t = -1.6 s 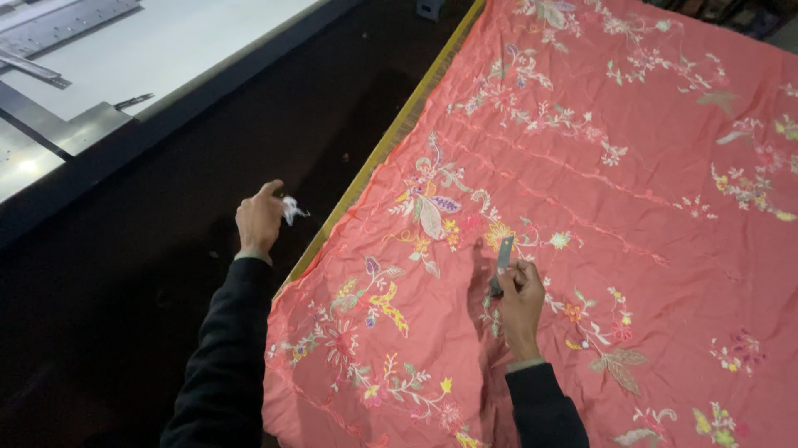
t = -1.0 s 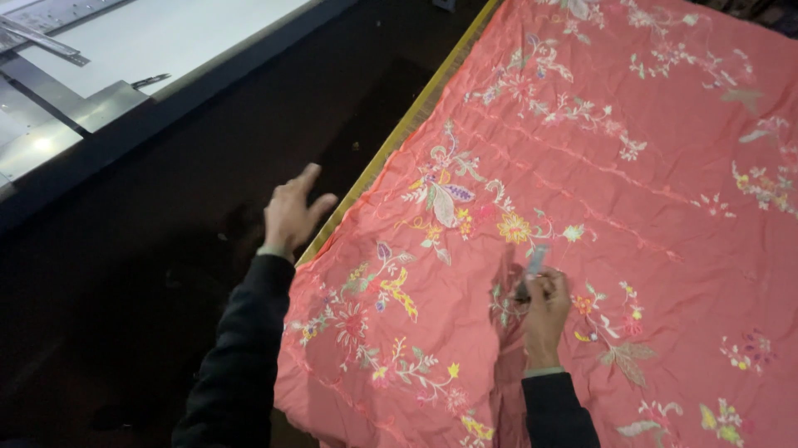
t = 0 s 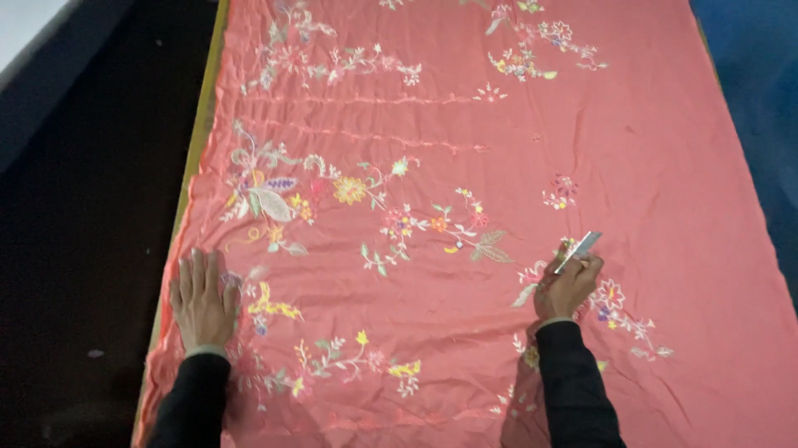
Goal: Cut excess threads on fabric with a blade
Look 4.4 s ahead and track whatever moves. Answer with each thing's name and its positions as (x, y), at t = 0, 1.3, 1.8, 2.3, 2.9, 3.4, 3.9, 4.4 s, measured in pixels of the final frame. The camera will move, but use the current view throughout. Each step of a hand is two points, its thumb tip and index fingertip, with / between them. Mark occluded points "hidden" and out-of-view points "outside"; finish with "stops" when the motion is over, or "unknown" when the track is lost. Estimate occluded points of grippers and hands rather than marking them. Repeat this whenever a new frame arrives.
flat metal blade: (579, 251) (431, 170) (404, 171) (422, 199) (483, 195) (452, 173) (435, 170) (424, 155)
pink embroidered fabric: (461, 205) (465, 158) stops
left hand: (235, 284)/(213, 254) (400, 195)/(392, 199) (405, 186)/(404, 188) (413, 191)/(418, 187) (443, 188)/(440, 188) (432, 171)/(432, 173) (392, 164)/(390, 154) (402, 166)/(397, 153)
right hand: (572, 247)/(573, 250) (433, 179)/(436, 177) (412, 178)/(408, 172) (428, 207)/(421, 204) (489, 204)/(486, 205) (456, 186)/(455, 181) (437, 181)/(437, 178) (424, 160)/(427, 159)

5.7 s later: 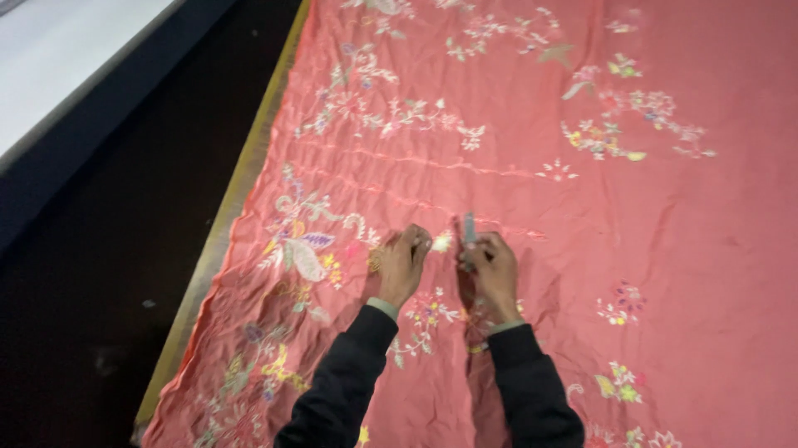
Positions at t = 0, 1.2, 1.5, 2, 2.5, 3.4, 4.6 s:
flat metal blade: (469, 234) (573, 267) (571, 269) (560, 274) (594, 273) (692, 319) (670, 341)
pink embroidered fabric: (511, 236) (515, 242) (509, 243) (503, 250) (486, 279) stops
left hand: (428, 241)/(429, 242) (291, 254)/(297, 223) (284, 254)/(292, 226) (283, 253)/(291, 232) (389, 259)/(394, 234) (604, 303)/(593, 309) (646, 358)/(647, 356)
right hand: (467, 248)/(467, 244) (571, 275)/(567, 277) (568, 280)/(570, 277) (553, 283)/(556, 282) (587, 278)/(578, 276) (691, 325)/(688, 331) (677, 353)/(676, 355)

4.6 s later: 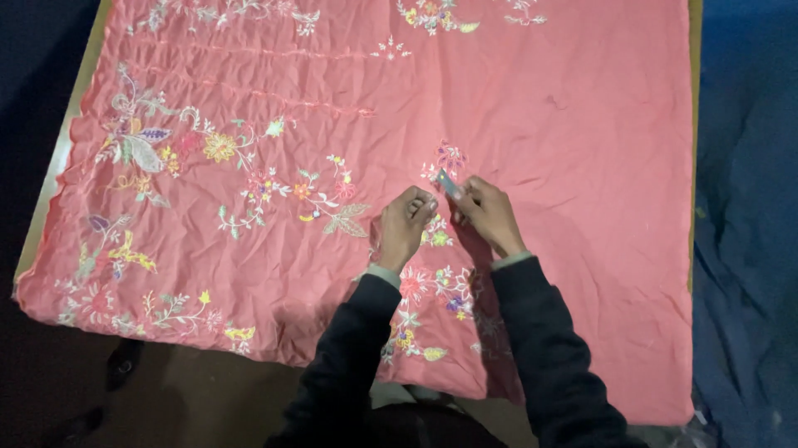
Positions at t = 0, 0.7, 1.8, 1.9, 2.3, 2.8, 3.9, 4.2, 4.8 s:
flat metal blade: (450, 187) (499, 277) (514, 319) (516, 322) (505, 345) (496, 359) (469, 320) (446, 315) (534, 336)
pink embroidered fabric: (380, 168) (380, 168) (380, 168) (380, 168) (380, 168) (380, 168) (373, 235) (379, 247) (394, 258)
left hand: (432, 204)/(434, 204) (454, 307)/(457, 307) (467, 350)/(471, 343) (461, 356)/(469, 345) (473, 350)/(477, 341) (473, 359)/(474, 356) (453, 363)/(459, 362) (448, 369)/(454, 368) (468, 334)/(472, 330)
right hand: (455, 196)/(456, 199) (503, 285)/(499, 285) (511, 326)/(511, 331) (522, 335)/(521, 335) (509, 354)/(508, 355) (506, 373)/(503, 366) (476, 334)/(476, 322) (451, 323)/(448, 312) (539, 344)/(538, 336)

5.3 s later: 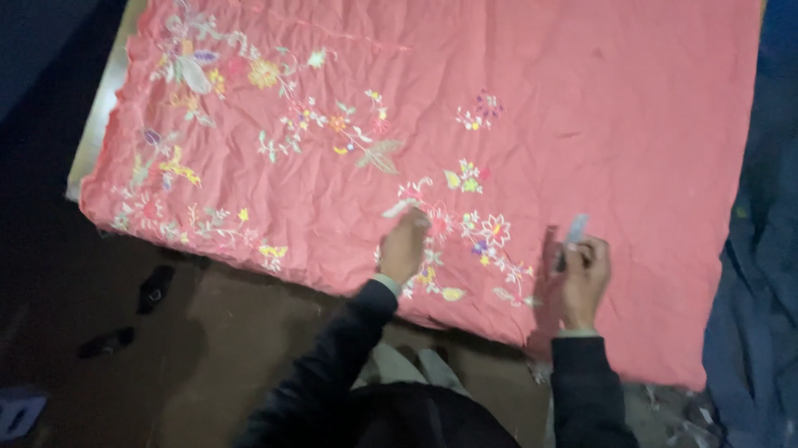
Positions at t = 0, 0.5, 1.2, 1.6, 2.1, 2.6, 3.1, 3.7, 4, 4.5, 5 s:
flat metal blade: (574, 235) (488, 118) (468, 114) (442, 65) (455, 60) (455, 33) (367, 183) (309, 255) (298, 211) (298, 95) (402, 24)
pink embroidered fabric: (430, 156) (430, 156) (430, 156) (296, 6) outside outside (227, 155) stops
tangle of long white threads: hidden hidden hidden hidden hidden hidden hidden hidden hidden (194, 117) (95, 104)
left hand: (422, 223)/(425, 220) (349, 128)/(354, 124) (252, 46)/(248, 59) (173, 50)/(170, 43) (179, 88)/(186, 96) (266, 91)/(267, 76) (311, 155)/(312, 151) (226, 195)/(231, 198) (230, 143)/(212, 130) (195, 115)/(197, 120) (97, 97)/(111, 106)
right hand: (572, 246)/(579, 243) (480, 115)/(480, 120) (455, 112)/(462, 117) (441, 58)/(442, 65) (453, 57)/(452, 69) (452, 32)/(455, 54) (369, 184)/(367, 187) (310, 258)/(309, 264) (300, 210)/(298, 218) (301, 108)/(301, 103) (403, 36)/(405, 27)

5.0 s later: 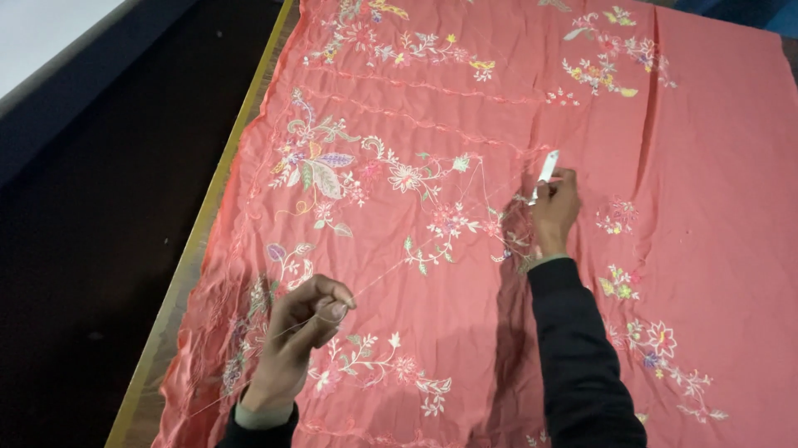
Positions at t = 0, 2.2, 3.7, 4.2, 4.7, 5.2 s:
flat metal blade: (546, 173) (295, 142) (314, 337) (331, 332) (235, 341) (202, 374)
tangle of long white threads: (334, 311) hidden hidden hidden (197, 367) (172, 370)
left hand: (342, 303)/(350, 310) (243, 427)/(278, 411) (187, 360)/(185, 363) (232, 347)/(222, 344) (215, 360)/(214, 357) (190, 369)/(187, 368)
right hand: (546, 183)/(551, 176) (304, 152)/(301, 140) (320, 350)/(319, 333) (333, 344)/(340, 330) (236, 360)/(243, 338) (206, 383)/(203, 369)

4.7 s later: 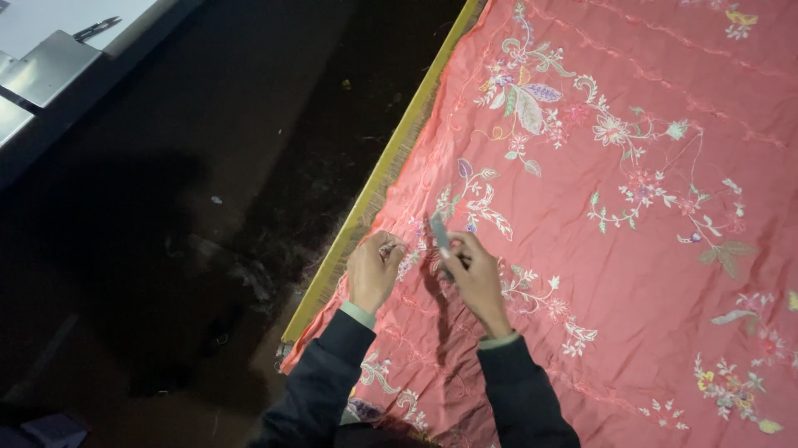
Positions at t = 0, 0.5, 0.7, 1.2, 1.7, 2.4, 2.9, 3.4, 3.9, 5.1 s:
flat metal blade: (441, 238) (406, 257) (396, 292) (514, 285) (507, 276) (638, 299) (760, 363) outside outside (697, 136)
pink embroidered fabric: (592, 224) (592, 224) (592, 224) (592, 224) (592, 224) (592, 224) (670, 279) (683, 227) stops
tangle of long white threads: (389, 250) (382, 246) (389, 250) (279, 155) (296, 179) hidden hidden hidden hidden hidden
left hand: (405, 249)/(403, 246) (397, 250)/(393, 248) (403, 252)/(396, 250) (277, 161)/(290, 144) (269, 190)/(274, 139) (469, 240)/(473, 206) (486, 251)/(483, 208) (491, 225)/(490, 187) (532, 217)/(533, 226) (736, 159)/(732, 161)
right hand: (443, 254)/(446, 237) (410, 266)/(406, 254) (400, 295)/(396, 287) (514, 291)/(510, 279) (511, 287)/(508, 282) (642, 314)/(641, 315) (766, 370)/(758, 372) outside outside (704, 151)/(700, 153)

